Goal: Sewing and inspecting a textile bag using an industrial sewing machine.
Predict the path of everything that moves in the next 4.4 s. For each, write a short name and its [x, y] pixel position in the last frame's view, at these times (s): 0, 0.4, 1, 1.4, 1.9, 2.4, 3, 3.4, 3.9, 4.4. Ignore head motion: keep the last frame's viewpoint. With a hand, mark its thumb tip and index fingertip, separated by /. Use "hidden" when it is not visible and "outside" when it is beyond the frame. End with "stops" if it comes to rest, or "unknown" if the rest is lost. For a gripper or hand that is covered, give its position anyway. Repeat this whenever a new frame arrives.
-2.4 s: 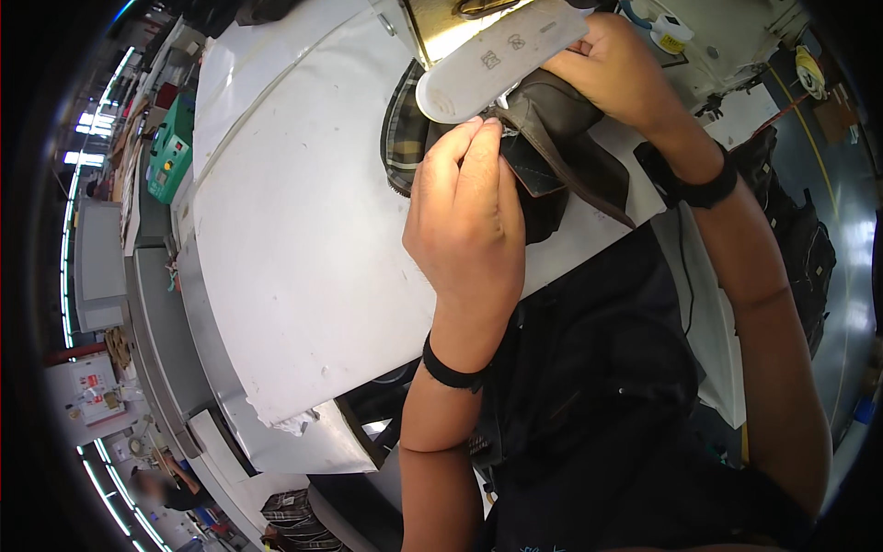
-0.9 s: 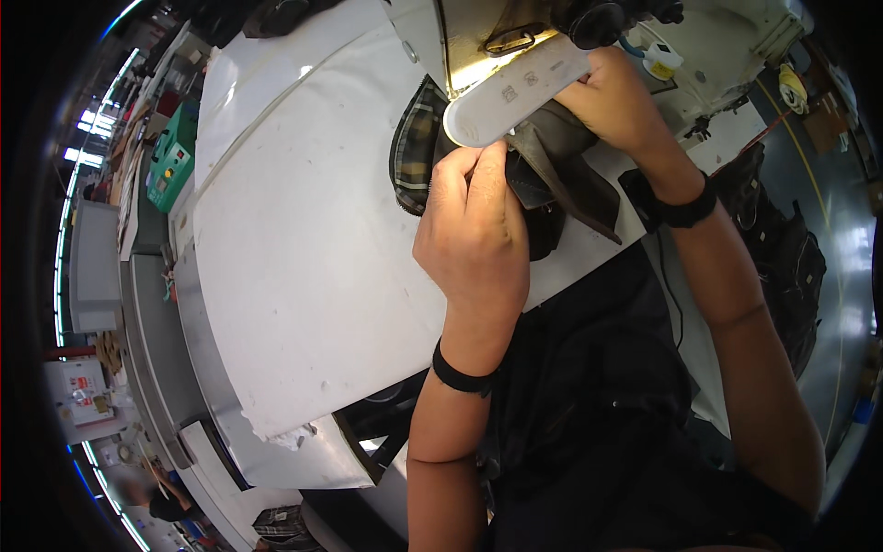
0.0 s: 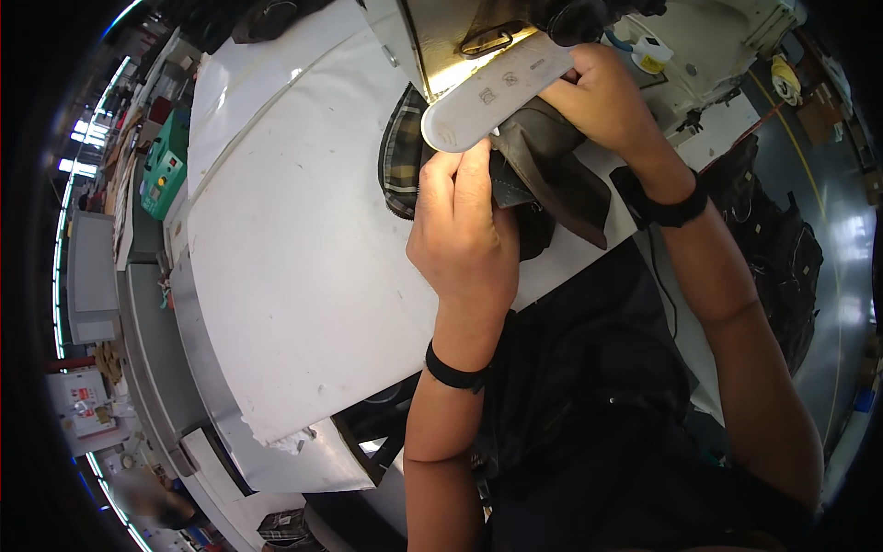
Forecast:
dark brown zippered bag with plaid lining: [521, 177] [496, 205] [488, 213] [484, 216] [489, 211] [495, 211] [501, 209] [502, 205] [500, 205] [498, 197]
left hand: [483, 171]/[479, 138] [428, 174]/[394, 157] [445, 145]/[427, 131] [449, 143]/[435, 132] [446, 139]/[437, 135] [472, 148]/[436, 136] [470, 147]/[436, 142] [470, 148]/[436, 142] [466, 142]/[432, 133] [449, 142]/[426, 128]
right hand: [514, 78]/[537, 88] [539, 176]/[542, 165] [490, 164]/[517, 179] [491, 151]/[510, 172] [492, 145]/[524, 164] [497, 144]/[521, 154] [497, 135]/[525, 145] [492, 128]/[520, 134] [502, 107]/[528, 115] [494, 113]/[523, 119]

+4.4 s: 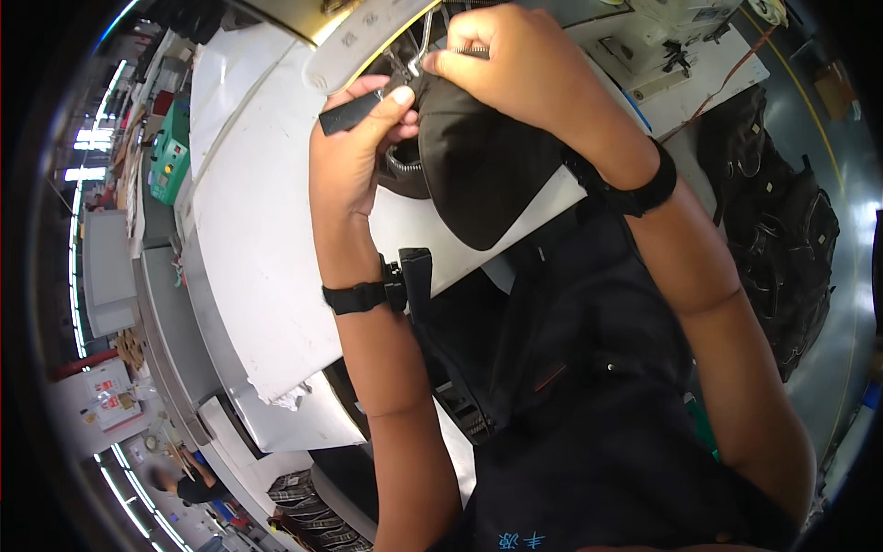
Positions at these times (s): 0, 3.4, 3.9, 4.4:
dark brown zippered bag with plaid lining: [455, 141] [422, 156] [389, 188] [390, 193]
left hand: [401, 93]/[385, 84] [347, 158]/[339, 147] [321, 241]/[303, 229] [333, 248]/[307, 239]

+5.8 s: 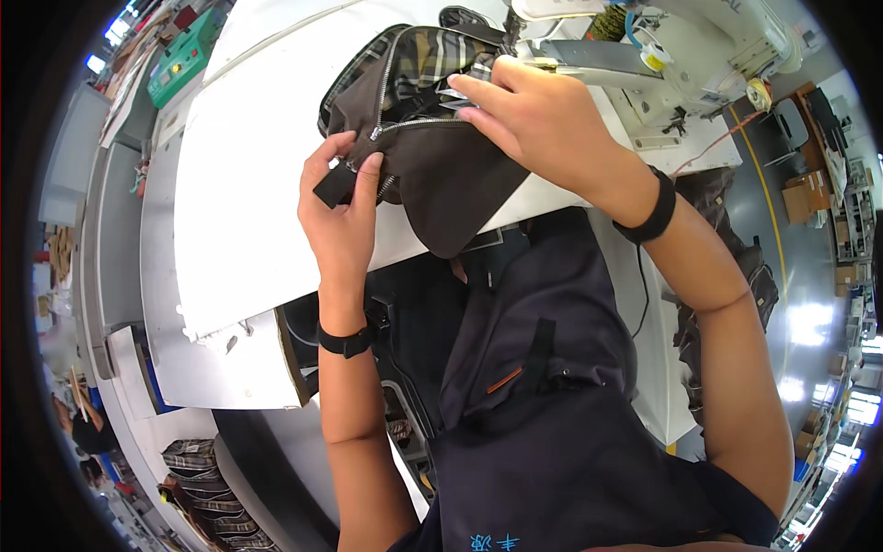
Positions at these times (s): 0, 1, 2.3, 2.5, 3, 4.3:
dark brown zippered bag with plaid lining: [421, 138] [423, 141] [369, 161] [375, 158] [369, 158] [482, 295]
blue thread snips: [458, 99] [449, 93] [670, 196] [630, 149] [635, 153] [659, 172]
left hand: [375, 158]/[353, 141] [372, 159]/[353, 145] [284, 218]/[270, 206] [284, 220]/[279, 210] [230, 207]/[253, 199] [446, 134]/[462, 161]
right hand: [468, 116]/[468, 90] [453, 114]/[449, 87] [657, 204]/[655, 192] [635, 165]/[631, 149] [641, 172]/[642, 151] [528, 256]/[524, 185]

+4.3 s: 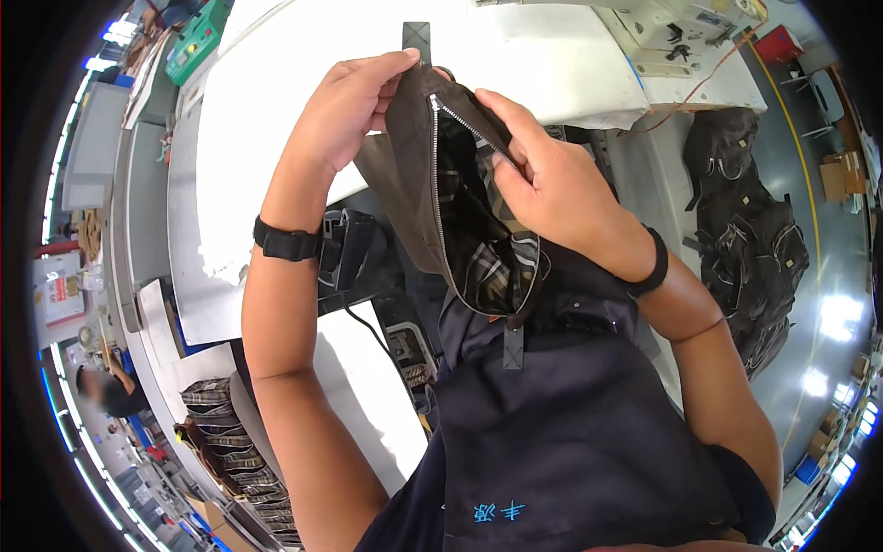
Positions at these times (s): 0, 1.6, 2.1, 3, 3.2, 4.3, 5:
dark brown zippered bag with plaid lining: [455, 200] [457, 194] [498, 222] [486, 213] [480, 215] stops
left hand: [409, 52]/[434, 78] [412, 107]/[412, 75] [431, 169]/[448, 151] [444, 188]/[464, 173] [440, 188]/[456, 177] [451, 178]/[453, 166] [447, 165]/[455, 168]
right hand: [501, 159]/[488, 89] [453, 105]/[433, 77] [520, 143]/[490, 148] [495, 142]/[481, 142] stops

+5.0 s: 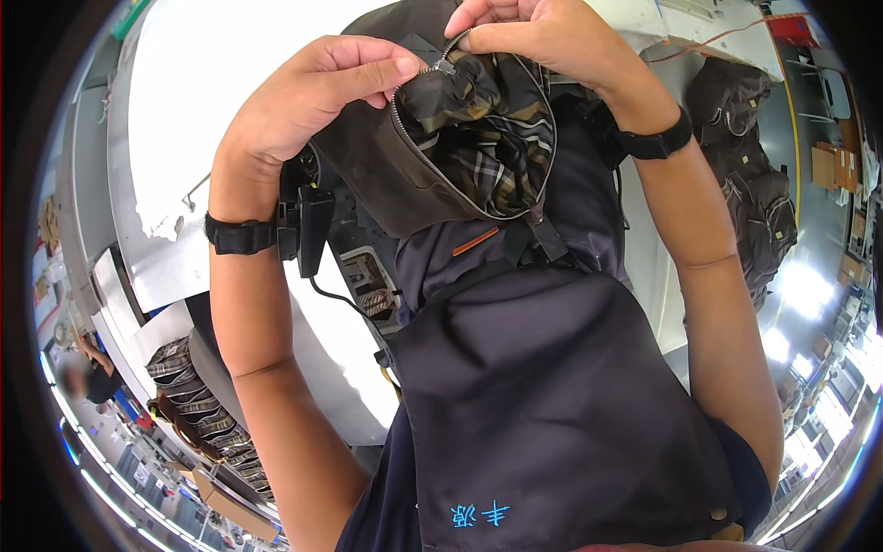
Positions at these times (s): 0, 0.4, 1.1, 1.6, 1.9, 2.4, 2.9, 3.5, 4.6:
dark brown zippered bag with plaid lining: [444, 131] [451, 128] [398, 11] [402, 77] [421, 81] [444, 84] [418, 56] [385, 70] [368, 51]
left hand: [405, 70]/[416, 75] [416, 67]/[421, 82] [267, 124]/[241, 23] [293, 13]/outside outside outside unknown
right hand: [465, 45]/[453, 40] [463, 46]/[449, 43] [416, 124]/[373, 75] [433, 26]/outside [459, 11]/outside [559, 156]/[552, 138] [508, 202]/[505, 231] [518, 163]/[517, 201] [567, 106]/[569, 101]

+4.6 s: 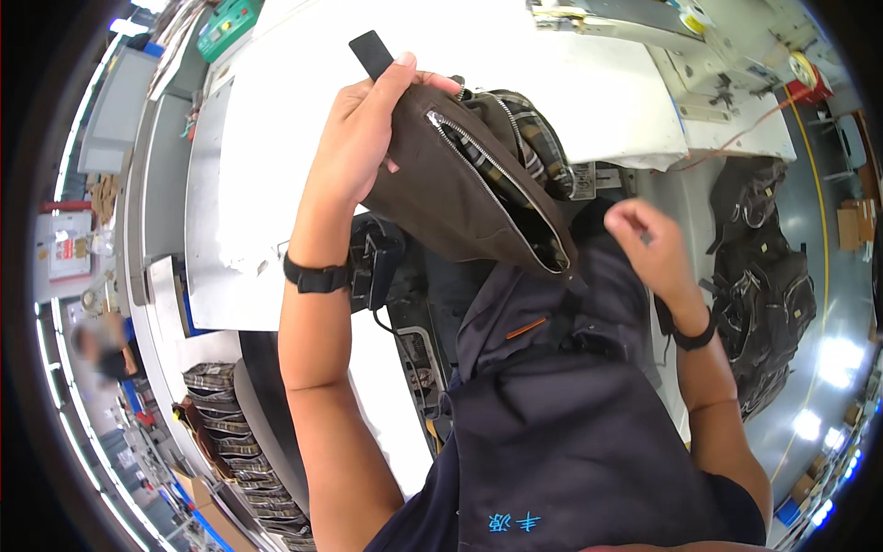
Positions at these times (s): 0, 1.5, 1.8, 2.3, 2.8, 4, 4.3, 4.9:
dark brown zippered bag with plaid lining: [469, 179] [514, 213] [513, 207] [485, 183] [455, 170] [434, 114] [418, 106] [425, 108]
left hand: [407, 58]/[449, 93] [480, 65]/[511, 103] [487, 66]/[511, 108] outside/[389, 17] [310, 41]/[361, 45] [387, 117]/[396, 96] [446, 199]/[489, 154] [444, 185]/[475, 156]
right hand: [605, 225]/[607, 220] [534, 191]/[552, 188] [525, 146]/[528, 126] [557, 185]/[566, 170] [595, 230]/[610, 217] [483, 190]/[482, 256] [485, 192]/[484, 253] [496, 202]/[494, 258]

